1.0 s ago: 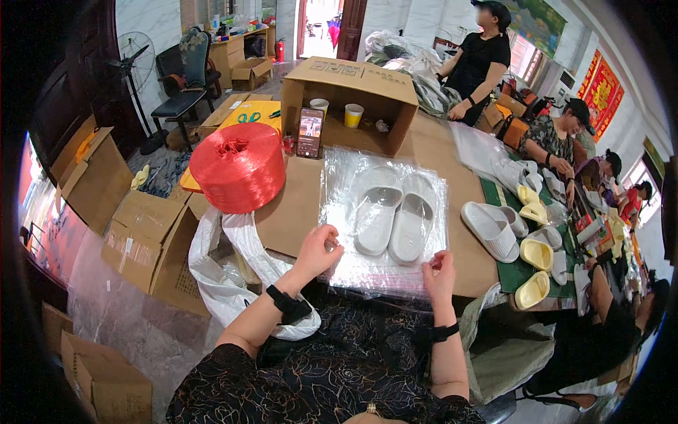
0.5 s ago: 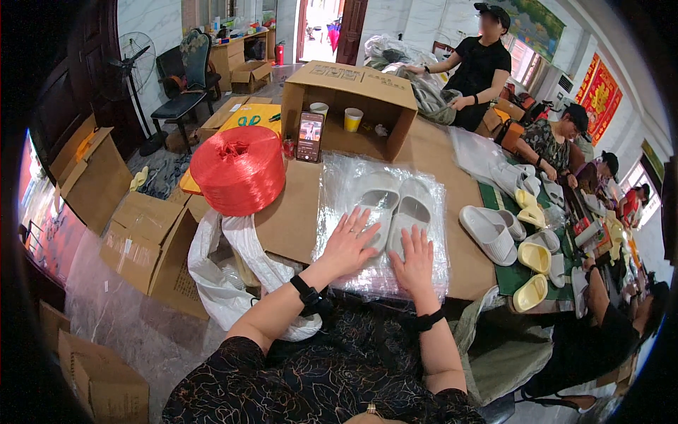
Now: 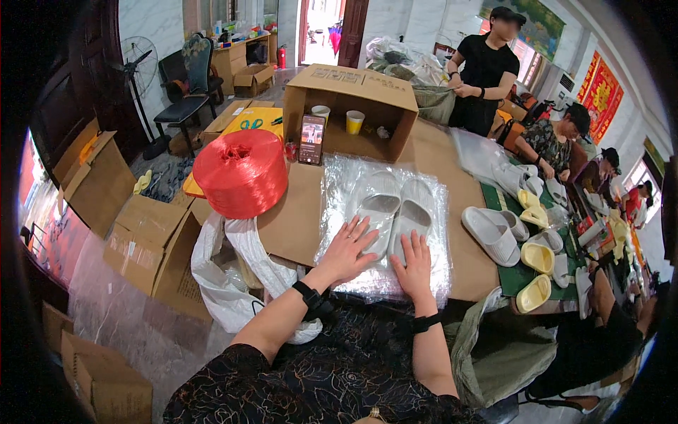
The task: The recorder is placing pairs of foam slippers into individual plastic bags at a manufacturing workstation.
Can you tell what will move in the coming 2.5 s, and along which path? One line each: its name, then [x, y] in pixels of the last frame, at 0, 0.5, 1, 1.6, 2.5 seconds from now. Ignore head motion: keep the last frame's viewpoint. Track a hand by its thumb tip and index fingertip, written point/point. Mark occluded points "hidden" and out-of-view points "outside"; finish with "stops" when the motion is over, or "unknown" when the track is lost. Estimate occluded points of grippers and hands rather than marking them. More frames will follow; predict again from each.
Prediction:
right hand: [392, 257]/[404, 236] [392, 259]/[404, 238] [393, 259]/[405, 238] [392, 259]/[405, 238] [415, 252]/[439, 240]

